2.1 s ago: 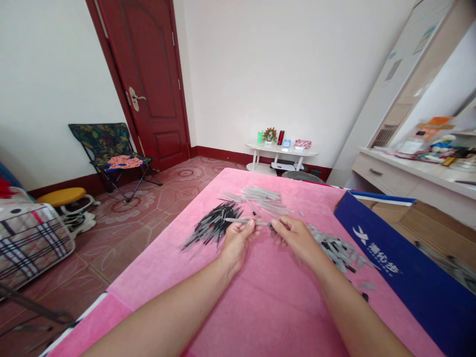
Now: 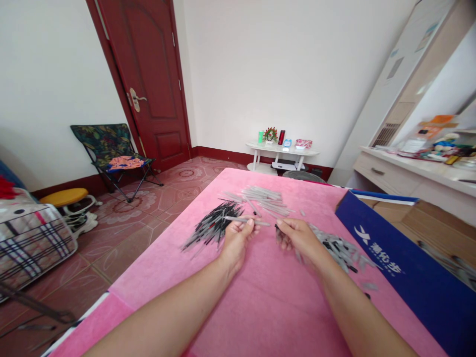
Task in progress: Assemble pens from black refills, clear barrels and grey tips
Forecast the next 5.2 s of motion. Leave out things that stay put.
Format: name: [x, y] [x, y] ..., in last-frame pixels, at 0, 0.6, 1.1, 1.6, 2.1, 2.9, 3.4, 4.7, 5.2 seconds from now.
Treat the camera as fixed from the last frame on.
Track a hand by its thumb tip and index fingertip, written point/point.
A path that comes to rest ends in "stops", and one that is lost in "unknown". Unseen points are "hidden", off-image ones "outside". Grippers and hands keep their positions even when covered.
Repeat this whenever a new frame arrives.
translucent grey pen barrel: [250, 221] [248, 218] [226, 206] [268, 248] [186, 215] [195, 220] stops
translucent grey pen barrel: hidden hidden hidden hidden hidden [237, 213] [237, 212] [234, 216] [230, 201]
black pen refill: hidden [263, 230] [272, 243] [275, 246] [264, 240] [271, 217] [257, 230] [247, 223] [265, 209]
small black pen end plug: [277, 226] hidden hidden hidden hidden hidden [266, 254] stops
left hand: [254, 221]/[254, 219] [260, 223]/[259, 221] [228, 202]/[233, 204] [278, 247]/[268, 260] [195, 220]/[190, 227] [246, 217]/[248, 211] [244, 210]/[248, 214] [241, 211]/[246, 208] [224, 202]/[227, 198]
right hand: [275, 221]/[278, 235] [272, 239]/[274, 244] [297, 254]/[300, 260] [290, 251]/[296, 258] [287, 253]/[292, 257] [291, 235]/[296, 242] [273, 236]/[273, 241] [255, 228]/[255, 231] [286, 218]/[295, 228]

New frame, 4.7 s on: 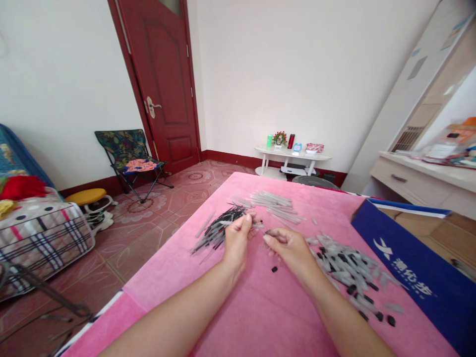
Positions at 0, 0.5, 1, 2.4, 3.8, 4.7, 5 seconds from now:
translucent grey pen barrel: [244, 222] [239, 207] [240, 207] [254, 232] stops
black pen refill: [257, 230] [276, 217] [273, 226] hidden hidden hidden hidden
small black pen end plug: [274, 269] [274, 269] [274, 269] [287, 233] [280, 238] stops
left hand: [250, 217]/[256, 214] [234, 208]/[237, 203] [236, 207]/[242, 204] [263, 231]/[266, 226] [268, 234]/[270, 229] stops
right hand: [265, 236]/[265, 239] [298, 228]/[308, 238] [295, 234]/[304, 244] [290, 235]/[286, 233] [284, 239]/[281, 236] [279, 236]/[281, 238] [279, 238]/[280, 241]

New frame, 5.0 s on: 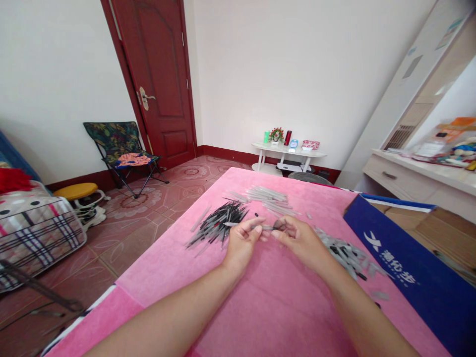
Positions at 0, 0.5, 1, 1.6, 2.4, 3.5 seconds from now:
translucent grey pen barrel: [249, 226] [250, 228] [251, 228] [249, 220] [264, 229] [275, 238]
small black pen end plug: [274, 229] [277, 232] hidden hidden [267, 253] [263, 258]
left hand: [264, 227]/[266, 220] [266, 228]/[268, 221] [265, 229]/[267, 222] [258, 225]/[256, 220] [266, 229]/[272, 227] [275, 239]/[284, 243]
right hand: [274, 230]/[275, 234] [276, 225]/[279, 242] [273, 232]/[279, 245] [271, 227]/[273, 242] [295, 244]/[299, 238] [300, 216]/[300, 213]

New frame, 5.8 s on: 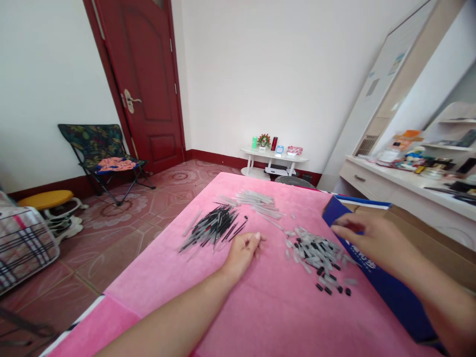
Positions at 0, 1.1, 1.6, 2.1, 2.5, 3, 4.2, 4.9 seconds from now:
translucent grey pen barrel: hidden [218, 206] [214, 205] [227, 205] [231, 209] [237, 221] [234, 224] [237, 226]
black pen refill: hidden [238, 231] [237, 234] [266, 217] [276, 207] [259, 215] hidden hidden
left hand: [259, 233]/[266, 241] [226, 205]/[230, 204] [220, 201]/[223, 202] [224, 207]/[226, 207] [229, 211]/[230, 210] [241, 218]/[242, 216] [241, 222]/[244, 223] [246, 228]/[248, 225]

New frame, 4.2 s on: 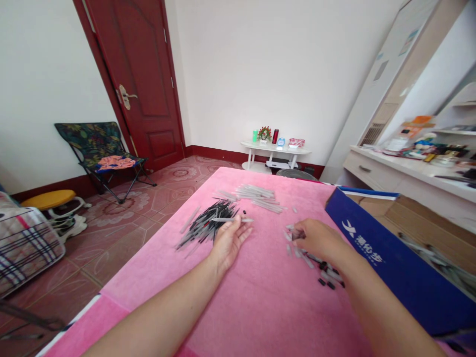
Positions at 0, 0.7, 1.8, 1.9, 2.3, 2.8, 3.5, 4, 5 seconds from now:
translucent grey pen barrel: [232, 219] [235, 222] [237, 220] [237, 221] [236, 222] [236, 223] [237, 223] [237, 223] [249, 224]
small black pen end plug: hidden [302, 255] [260, 222] [260, 223] [260, 225] [260, 226] hidden hidden [249, 248]
left hand: [240, 218]/[243, 218] [245, 224]/[247, 221] [243, 220]/[245, 221] [244, 220]/[245, 221] [247, 223]/[249, 222] [247, 223]/[248, 223] [247, 223]/[248, 223] [247, 223]/[249, 223] [251, 225]/[258, 221]
right hand: [301, 244]/[300, 246] [311, 261]/[305, 262] [262, 225]/[261, 223] [262, 226]/[261, 224] [261, 223]/[260, 230] [262, 221]/[261, 235] [258, 224]/[260, 234] [260, 223]/[262, 235] [286, 233]/[284, 232]

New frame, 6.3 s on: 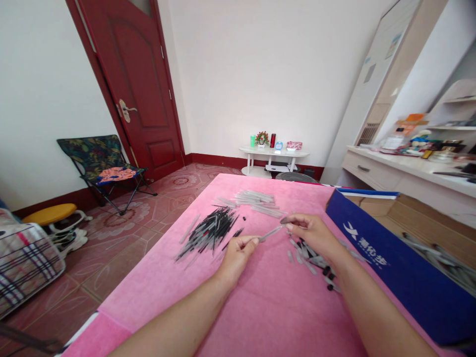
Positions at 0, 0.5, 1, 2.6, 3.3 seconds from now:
translucent grey pen barrel: [266, 234] [262, 239] [259, 241] hidden hidden
translucent grey pen cap: [285, 223] [278, 231] [274, 237] hidden hidden
right hand: [287, 226]/[282, 224] [280, 232]/[275, 234] [271, 236]/[266, 240] [398, 225]/[399, 223] [370, 210]/[373, 211]

